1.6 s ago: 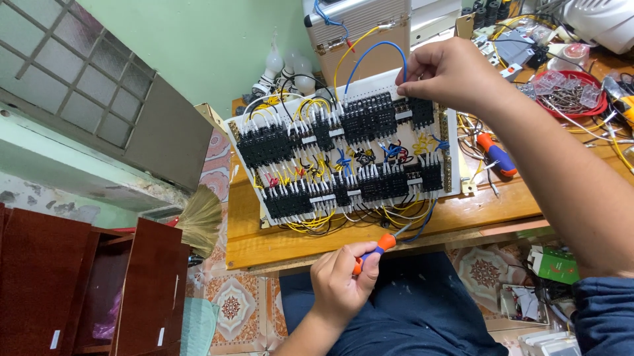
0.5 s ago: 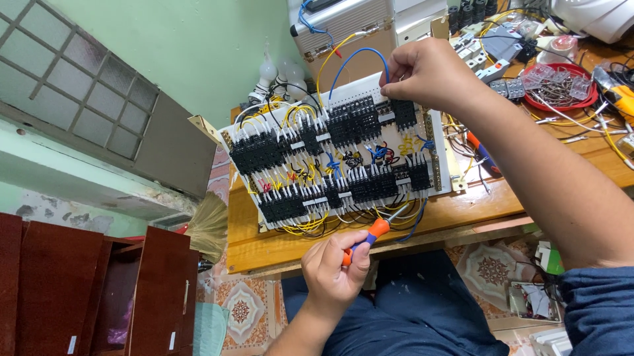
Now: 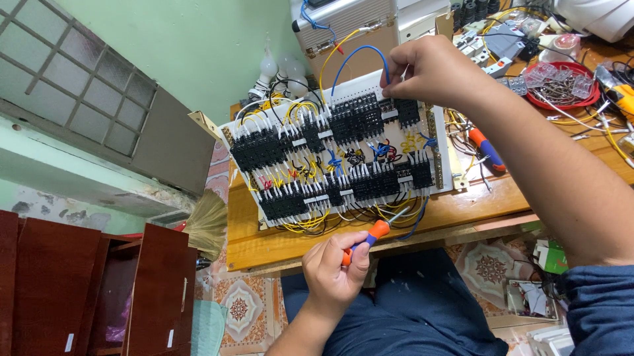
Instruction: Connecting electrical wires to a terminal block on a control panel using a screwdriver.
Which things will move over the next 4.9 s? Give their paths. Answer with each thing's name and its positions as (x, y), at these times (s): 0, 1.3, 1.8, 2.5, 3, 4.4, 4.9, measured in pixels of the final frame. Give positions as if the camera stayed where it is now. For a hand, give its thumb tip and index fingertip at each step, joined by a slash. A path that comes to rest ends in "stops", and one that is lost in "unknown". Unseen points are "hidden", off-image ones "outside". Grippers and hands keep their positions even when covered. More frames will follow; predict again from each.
orange and blue screwdriver: (375, 232) (395, 121) (429, 144) (408, 143) hidden (274, 262) (287, 261)
left hand: (365, 248)/(363, 235) (432, 133)/(404, 130) (424, 136)/(455, 127) (403, 143)/(446, 133) (399, 140)/(429, 122) (268, 276)/(254, 264) (283, 273)/(268, 259)
right hand: (385, 94)/(385, 88) (383, 99)/(366, 51) (387, 97)/(366, 52) (387, 96)/(366, 50) (393, 93)/(369, 48) (350, 70)/(355, 64) (362, 92)/(359, 78)

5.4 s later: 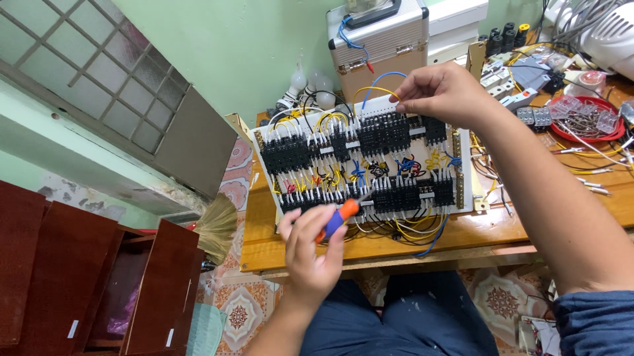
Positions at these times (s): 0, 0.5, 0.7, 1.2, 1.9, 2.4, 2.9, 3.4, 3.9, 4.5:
orange and blue screwdriver: (344, 214) (377, 147) (355, 158) (346, 172) (376, 136) (398, 135) hidden hidden hidden hidden
left hand: (344, 230)/(331, 215) (377, 164)/(370, 147) (355, 173)/(347, 159) (347, 187)/(335, 175) (377, 151)/(377, 127) (394, 143)/(406, 124) (416, 143)/(442, 120) (424, 141)/(435, 125) (425, 143)/(437, 136) (444, 145)/(454, 106)

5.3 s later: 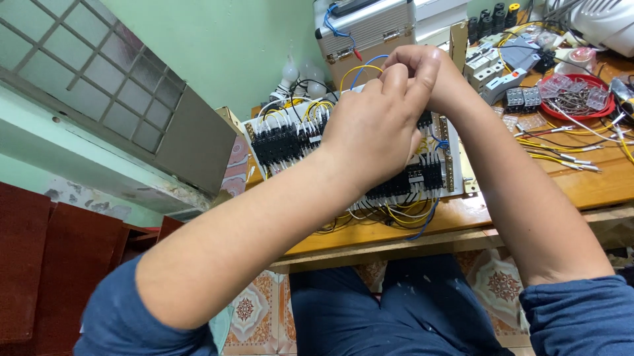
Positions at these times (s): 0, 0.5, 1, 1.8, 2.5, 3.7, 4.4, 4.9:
left hand: (417, 129)/(431, 56) (416, 103)/(415, 50) (419, 99)/(406, 62) (407, 100)/(408, 102) (412, 93)/(419, 61) (409, 97)/(387, 75) (401, 104)/(391, 84) (406, 103)/(408, 67)

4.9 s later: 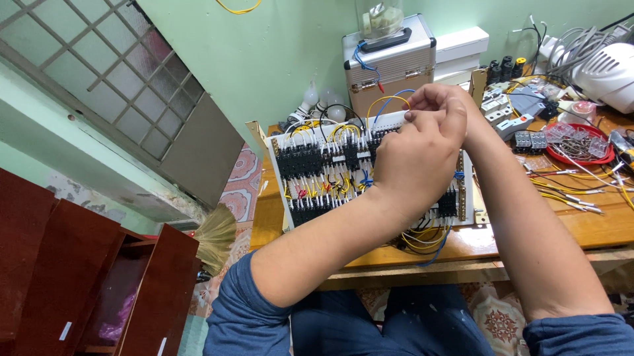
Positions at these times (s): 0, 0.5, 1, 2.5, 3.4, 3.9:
orange and blue screwdriver: hidden (454, 209) (390, 249) (389, 257) stops
left hand: (439, 134)/(445, 102) (474, 235)/(455, 219) (369, 250)/(373, 245) (371, 254)/(367, 247) stops

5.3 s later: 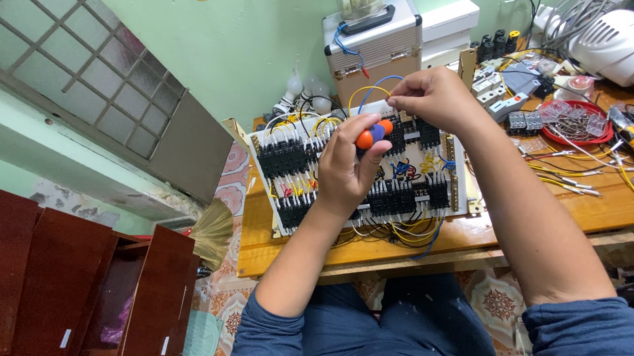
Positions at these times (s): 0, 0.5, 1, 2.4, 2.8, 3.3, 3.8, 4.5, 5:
orange and blue screwdriver: (378, 132) (400, 125) (398, 125) (396, 129) (398, 130) (401, 130) (409, 134) (390, 272) (391, 327)
left hand: (384, 149)/(373, 119) (407, 144)/(423, 120) (407, 143)/(422, 117) (424, 145)/(420, 115) (395, 150)/(420, 112) (415, 151)/(420, 127) (433, 150)/(439, 122) (362, 268)/(361, 257) (403, 336)/(415, 323)
right hand: (389, 103)/(391, 102) (392, 103)/(390, 101) (393, 102)/(393, 99) (396, 101)/(392, 101) (391, 101)/(391, 100) (392, 103)/(391, 98) (394, 106)/(391, 99) (391, 111)/(391, 91) (508, 114)/(510, 89)

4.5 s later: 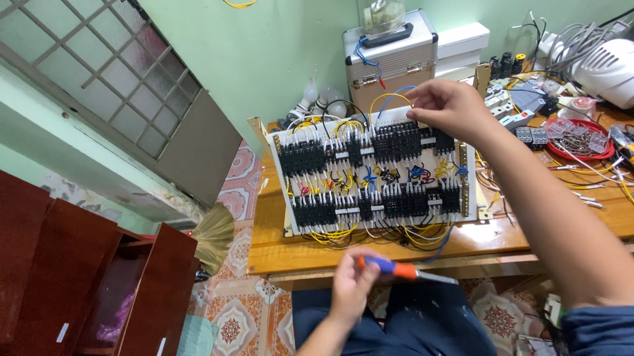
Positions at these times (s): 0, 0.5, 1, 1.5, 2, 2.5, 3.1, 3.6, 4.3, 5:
orange and blue screwdriver: (401, 270) (396, 331) (413, 342) (415, 340) (415, 340) (414, 340) (403, 335) (399, 302) (390, 281) (382, 282)
short black wire with white ends: hidden hidden hidden hidden hidden (507, 119) (519, 120) (514, 199) (407, 290) (411, 293)
left hand: (374, 266)/(373, 255) (409, 340)/(420, 328) (408, 342)/(417, 328) (409, 339)/(418, 325) (408, 338)/(417, 325) (408, 338)/(417, 325) (405, 336)/(415, 328) (413, 309)/(408, 307) (404, 288)/(398, 280) (402, 292)/(397, 293)
right hand: (408, 117)/(408, 98) (515, 127)/(517, 104) (531, 128)/(529, 126) (499, 160)/(487, 144) (474, 154)/(481, 150) (504, 117)/(505, 115) (522, 110)/(523, 114) (533, 193)/(524, 197) (424, 266)/(417, 263) (422, 299)/(419, 282)

